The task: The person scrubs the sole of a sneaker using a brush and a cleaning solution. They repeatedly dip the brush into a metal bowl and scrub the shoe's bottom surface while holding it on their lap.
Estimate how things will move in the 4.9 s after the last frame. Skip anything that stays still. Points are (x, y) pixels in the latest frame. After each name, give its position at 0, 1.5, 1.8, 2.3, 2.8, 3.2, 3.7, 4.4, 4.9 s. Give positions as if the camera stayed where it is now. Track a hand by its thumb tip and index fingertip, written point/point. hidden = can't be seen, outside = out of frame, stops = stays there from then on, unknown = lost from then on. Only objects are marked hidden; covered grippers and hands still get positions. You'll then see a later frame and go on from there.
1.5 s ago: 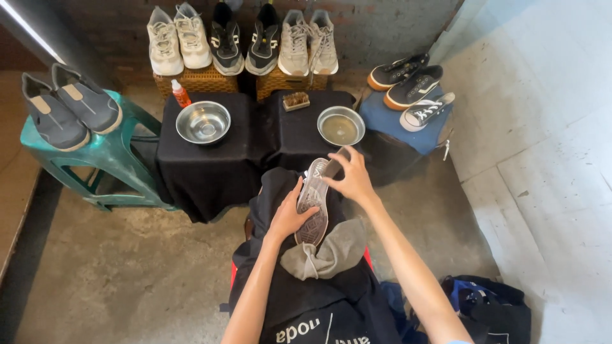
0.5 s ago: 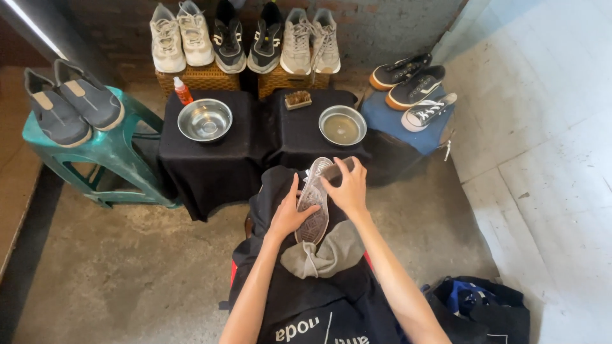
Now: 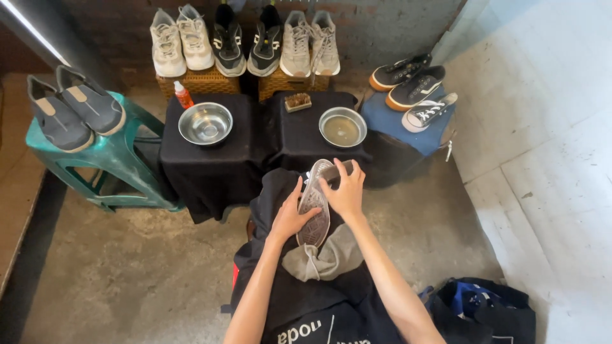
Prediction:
dark rectangular scrub brush: (335, 171) (310, 175) (317, 170) (330, 157) (333, 152) (336, 161) (333, 162) (339, 173) (331, 186)
left hand: (320, 210)/(299, 177) (319, 210)/(284, 173) (320, 211)/(286, 174) (320, 212)/(289, 175) (320, 211)/(292, 174) (321, 212)/(294, 174) (321, 210)/(304, 178) (320, 210)/(299, 175) (321, 210)/(300, 174)
right hand: (321, 181)/(335, 161) (300, 189)/(308, 165) (305, 183)/(314, 162) (317, 170)/(329, 147) (320, 163)/(335, 145) (325, 170)/(340, 151) (318, 173)/(333, 154) (325, 186)/(341, 163) (319, 202)/(329, 173)

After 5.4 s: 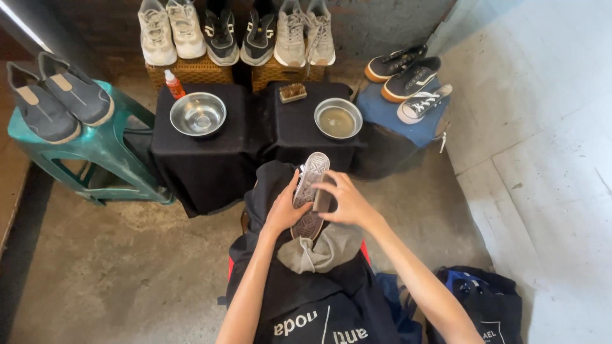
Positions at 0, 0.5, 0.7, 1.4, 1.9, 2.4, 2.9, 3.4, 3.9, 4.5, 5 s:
dark rectangular scrub brush: (323, 196) (323, 190) (323, 201) (321, 189) (310, 187) (308, 187) (319, 174) (317, 169) (322, 161) (319, 162) (317, 177)
right hand: (320, 219)/(314, 187) (320, 213)/(314, 181) (326, 224)/(316, 194) (314, 210)/(314, 179) (300, 206)/(306, 176) (298, 204)/(301, 173) (308, 188)/(317, 163) (307, 184)/(314, 157) (310, 173)/(320, 148) (309, 178)/(318, 152) (305, 190)/(315, 167)

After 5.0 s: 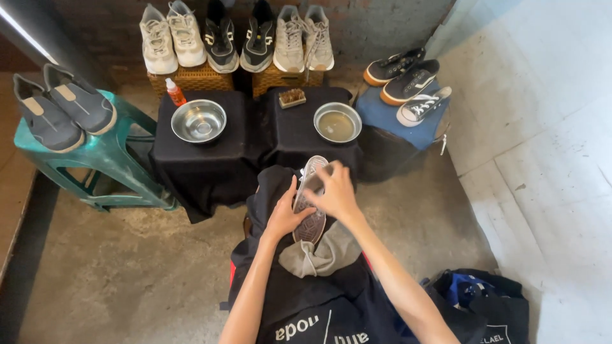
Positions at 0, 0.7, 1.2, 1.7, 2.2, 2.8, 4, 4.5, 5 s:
dark rectangular scrub brush: (317, 182) (334, 169) (333, 169) (330, 176) (323, 185) (328, 179) (309, 188) (316, 167) (324, 147)
right hand: (305, 194)/(315, 171) (323, 184)/(334, 157) (323, 185)/(332, 157) (319, 192)/(326, 161) (315, 206)/(316, 174) (318, 198)/(323, 166) (300, 202)/(305, 168) (306, 183)/(310, 151) (314, 165)/(321, 137)

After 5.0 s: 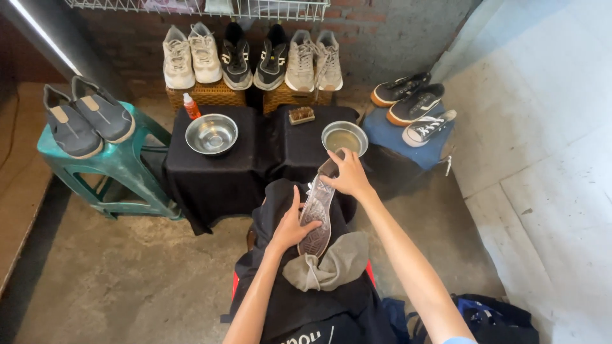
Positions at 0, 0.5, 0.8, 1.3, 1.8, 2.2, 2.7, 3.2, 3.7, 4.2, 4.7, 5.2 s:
dark rectangular scrub brush: (332, 163) (330, 163) (318, 176) (319, 205) (330, 196) (339, 173) (339, 181) (340, 189) (336, 187) (329, 184) (321, 183) (319, 204)
right hand: (321, 180)/(328, 153) (319, 178)/(327, 152) (310, 194)/(311, 166) (309, 224)/(314, 195) (316, 211)/(324, 185) (326, 186)/(336, 161) (327, 196)/(335, 169) (328, 204)/(335, 176) (322, 201)/(332, 175) (317, 198)/(326, 172) (310, 200)/(316, 171) (308, 220)/(314, 190)

